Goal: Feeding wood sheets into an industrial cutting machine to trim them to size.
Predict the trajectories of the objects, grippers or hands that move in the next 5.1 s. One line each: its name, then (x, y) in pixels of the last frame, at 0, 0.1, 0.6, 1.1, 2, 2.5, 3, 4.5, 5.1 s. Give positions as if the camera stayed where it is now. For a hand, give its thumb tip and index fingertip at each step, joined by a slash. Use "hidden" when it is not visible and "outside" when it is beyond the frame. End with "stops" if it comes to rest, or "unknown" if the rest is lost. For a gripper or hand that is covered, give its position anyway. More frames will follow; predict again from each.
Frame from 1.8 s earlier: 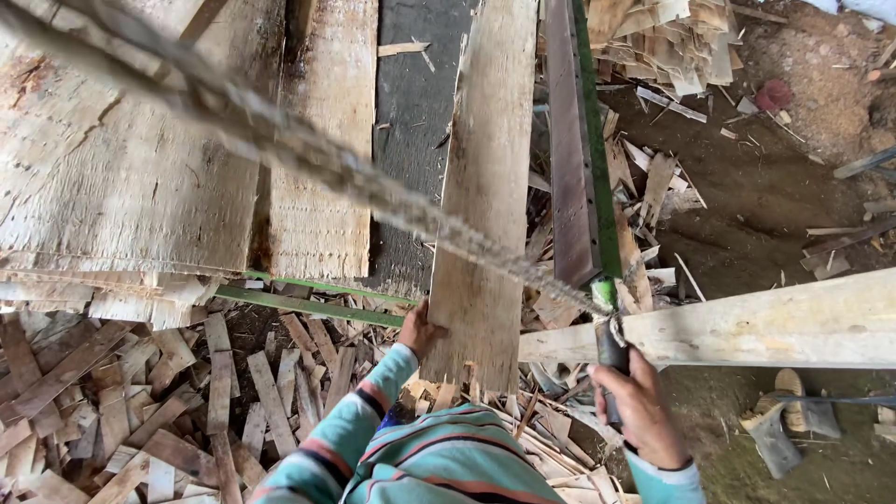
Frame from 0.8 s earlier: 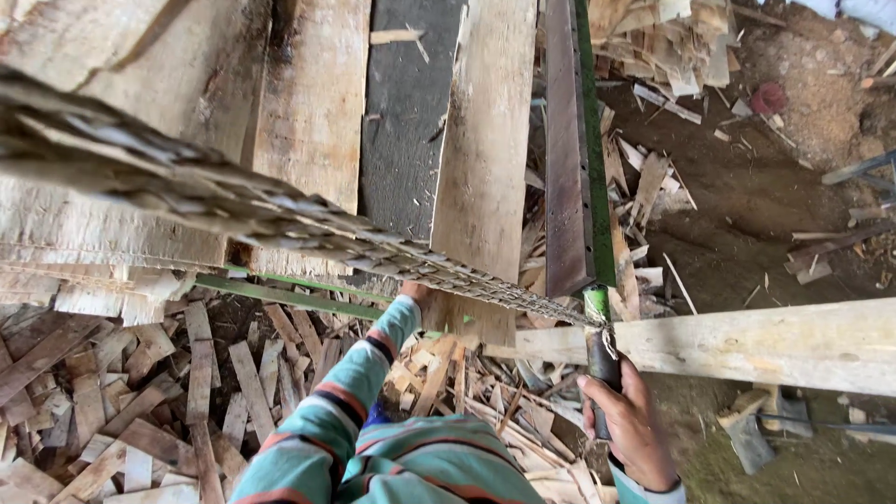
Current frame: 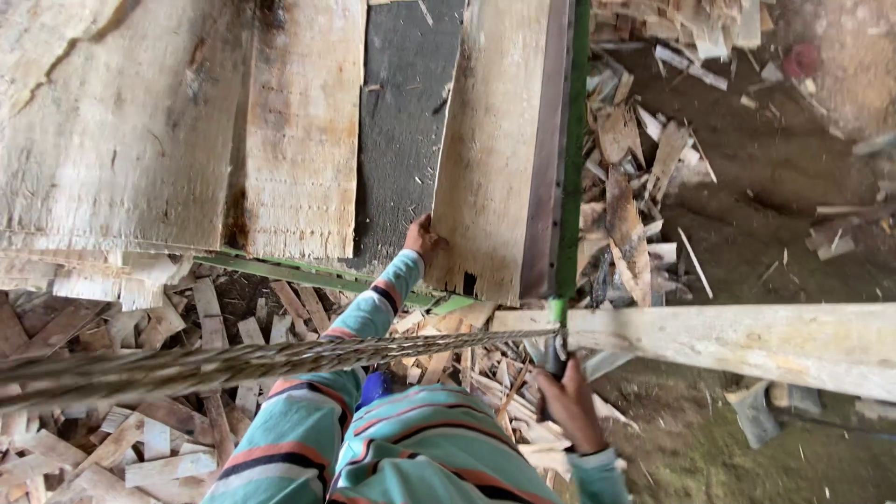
green cutter blade arm with black handle: (557, 182) (568, 179) (545, 177) (595, 189) (611, 198) (607, 209) (586, 201) (602, 191) (599, 184)
long pale wood veneer strip: (493, 133) (489, 133) (487, 134) (471, 139) (490, 151) (492, 161) (506, 133) (504, 141) (487, 145)
left hand: (447, 242)/(444, 210) (445, 238)/(441, 204) (443, 234)/(439, 209) (461, 304)/(426, 255) (421, 246)/(423, 227) (426, 306)/(420, 283) (458, 242)/(449, 215) (463, 240)/(448, 204) (427, 276)/(429, 254)
right hand: (537, 369)/(548, 364) (560, 367)/(568, 355) (509, 361)/(518, 351) (569, 367)/(577, 376) (568, 372)/(575, 378) (576, 380)/(587, 373) (563, 371)/(581, 350) (578, 369)/(589, 351) (566, 361)/(571, 363)

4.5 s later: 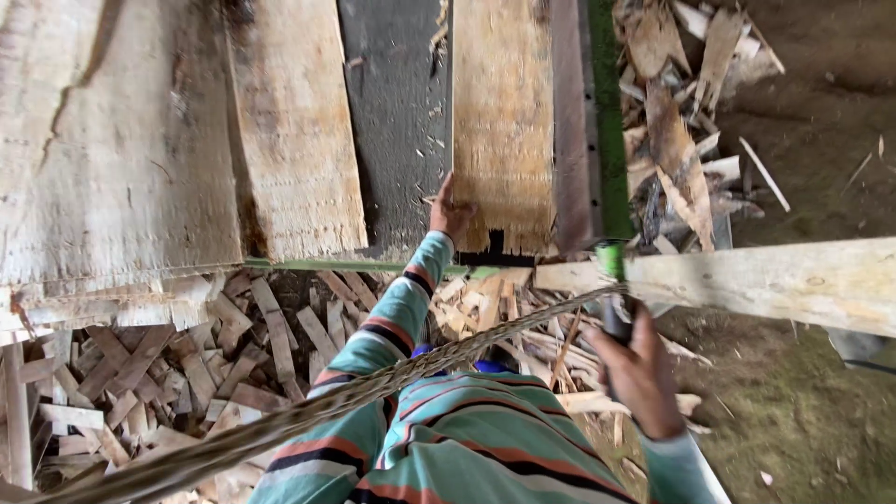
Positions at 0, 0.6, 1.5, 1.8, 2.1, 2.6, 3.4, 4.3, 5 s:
green cutter blade arm with black handle: (591, 133) (592, 125) (607, 126) (607, 126) (607, 126) (578, 155) (561, 148) (575, 148) (606, 98)
long pale wood veneer strip: (501, 91) (482, 98) (486, 135) (448, 99) (268, 81) (262, 163) (260, 160) (266, 152) (275, 80)
left hand: (472, 204)/(451, 168) (438, 246)/(438, 224) (459, 171)/(467, 166) (425, 139)/(437, 138) (376, 168)/(364, 147) (366, 181)/(362, 176) (366, 178)/(365, 175) (362, 171)/(361, 172) (359, 203)/(361, 189)
right hand: (591, 328)/(604, 307) (581, 320)/(589, 321) (501, 331)/(509, 303) (530, 298)/(532, 288) (628, 279)/(603, 261) (574, 310)/(595, 291) (543, 319)/(564, 301) (571, 323)/(594, 303) (592, 320)/(604, 324)

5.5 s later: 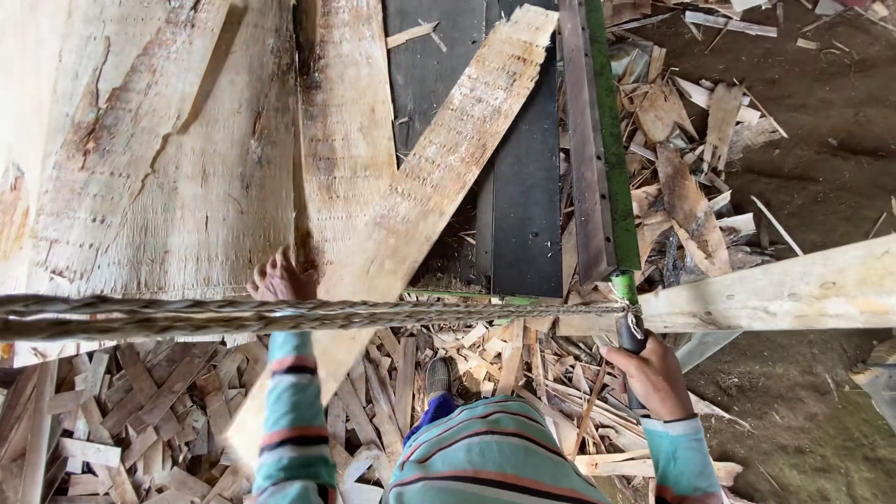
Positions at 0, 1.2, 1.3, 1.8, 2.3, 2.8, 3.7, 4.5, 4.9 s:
green cutter blade arm with black handle: (598, 161) (598, 175) (591, 183) (606, 197) (623, 200) (573, 221) (585, 105) stops
long pale wood veneer strip: (399, 231) (279, 229) (287, 221) (301, 216) (319, 197) (290, 229) (276, 252) hidden hidden
left hand: (331, 276)/(344, 273) (167, 269)/(169, 262) (156, 233)/(160, 228) (237, 232)/(238, 227) (260, 207)/(260, 206) (253, 239)/(267, 226) (238, 262)/(232, 259) (277, 337)/(284, 331) (256, 285)/(253, 281)
right hand: (605, 349)/(619, 356) (604, 347)/(617, 338) (598, 349)/(614, 335) (607, 360)/(626, 353) (641, 368)/(650, 345) (583, 368)/(602, 378) (523, 341)/(534, 334) (393, 366)/(392, 349) (409, 355)/(410, 342)

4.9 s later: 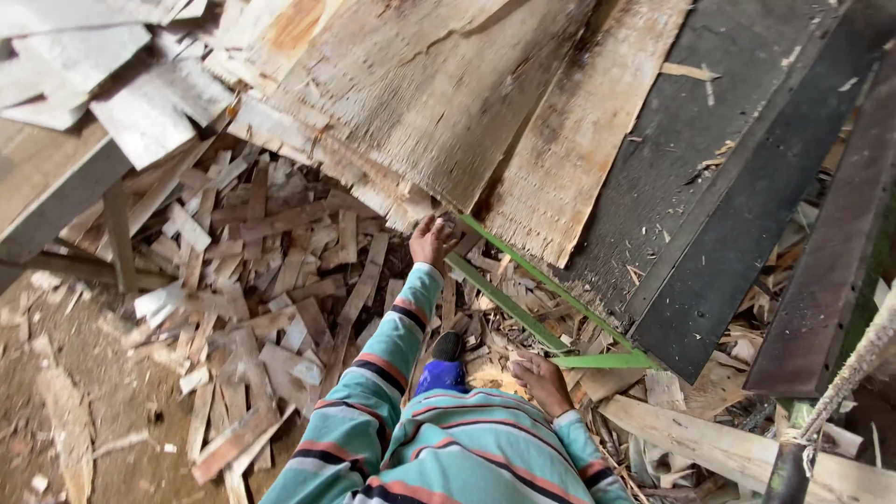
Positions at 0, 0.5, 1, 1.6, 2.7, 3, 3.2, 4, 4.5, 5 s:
green cutter blade arm with black handle: (840, 266) (840, 266) (840, 266) (840, 266) (840, 266) (840, 266) (840, 266) (840, 266) (840, 266) (775, 302)
wood veneer strip with dark stained edge: (591, 119) (591, 119) (590, 124) (589, 125) (601, 161) (606, 172) (607, 168) (676, 199) (705, 246) (686, 266)
left hand: (441, 219)/(433, 213) (465, 203)/(446, 197) (450, 217)/(448, 212) (471, 225)/(457, 190) (506, 184)/(517, 167) (536, 173)/(550, 157) (547, 158)/(557, 147) (581, 220)/(595, 191) (632, 273)/(664, 301) (573, 365)/(568, 354)
right hand: (517, 363)/(517, 351) (537, 290)/(561, 280) (560, 253)/(584, 264) (572, 251)/(583, 252) (577, 237)/(584, 249) (585, 228)/(590, 235) (575, 237)/(578, 243) (636, 312)/(650, 335) (661, 305)/(665, 293) (750, 492)/(797, 491)

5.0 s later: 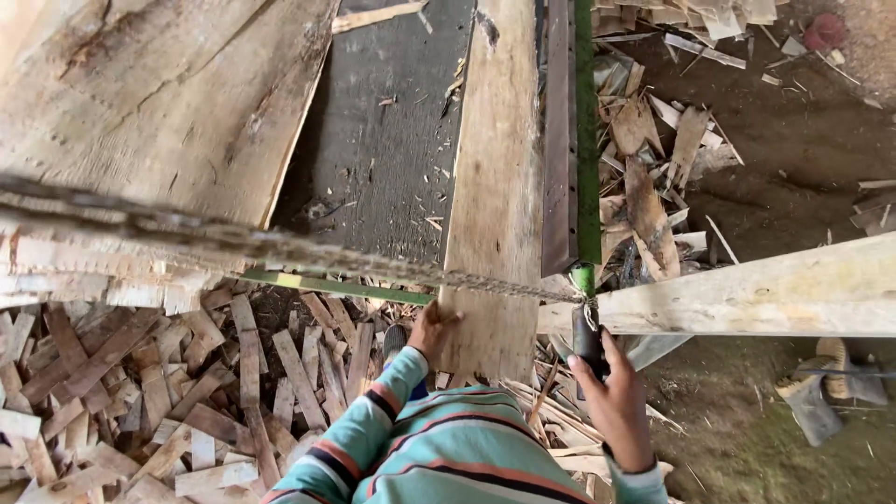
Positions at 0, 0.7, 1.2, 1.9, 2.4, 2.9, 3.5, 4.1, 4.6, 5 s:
green cutter blade arm with black handle: (571, 168) (567, 158) (570, 167) (548, 185) (577, 147) (584, 127) (569, 122) (569, 122) (569, 122) (577, 154)
wood veneer strip with dark stained edge: (497, 175) (510, 123) (511, 131) (504, 143) (469, 129) (468, 108) (402, 180) (287, 203) (275, 195) (298, 154)
left hand: (457, 310)/(453, 302) (470, 204)/(469, 198) (484, 213)/(470, 202) (478, 220)/(470, 207) (412, 240)/(399, 223) (450, 269)/(440, 222) (267, 344)/(275, 298) (275, 251)/(299, 249) (187, 202)/(196, 207) (192, 134)/(192, 131)
right hand: (573, 348)/(600, 326) (565, 334)/(584, 305) (565, 332)/(589, 301) (532, 338)/(540, 330) (570, 329)/(585, 323) (573, 314)/(606, 291) (419, 203)/(418, 206) (318, 223)/(317, 229) (591, 301)/(552, 298) (568, 327)/(576, 316)

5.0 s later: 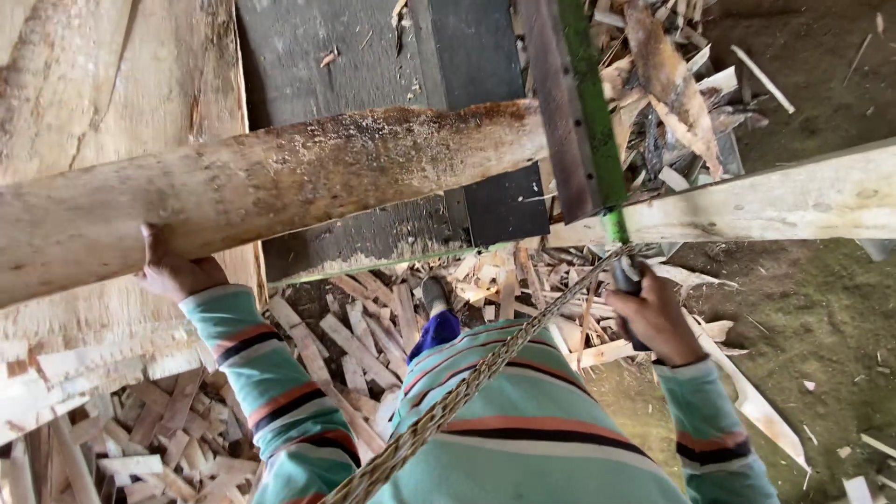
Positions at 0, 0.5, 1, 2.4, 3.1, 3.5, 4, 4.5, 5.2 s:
green cutter blade arm with black handle: (577, 112) (618, 93) (548, 118) (585, 83) (576, 103) (556, 114) (567, 103) (560, 52) (560, 52)
wood veneer strip with dark stained edge: (259, 189) (282, 169) (233, 200) (486, 80) (496, 87) (494, 98) (479, 117) (462, 123) (300, 194)
left hand: (136, 216)/(135, 210) (189, 193)/(177, 194) (169, 219)/(158, 215) (472, 222)/(482, 214) (500, 228)/(481, 210) (487, 206)/(482, 194) (485, 262)/(494, 259) (483, 251)/(481, 236) (389, 306)/(395, 289)
right hand: (605, 294)/(612, 277) (648, 295)/(656, 282) (580, 292)/(588, 299) (543, 262)/(539, 257) (615, 291)/(621, 282) (566, 274)/(582, 255) (611, 287)/(615, 284) (532, 343)/(527, 329) (441, 370)/(444, 327)

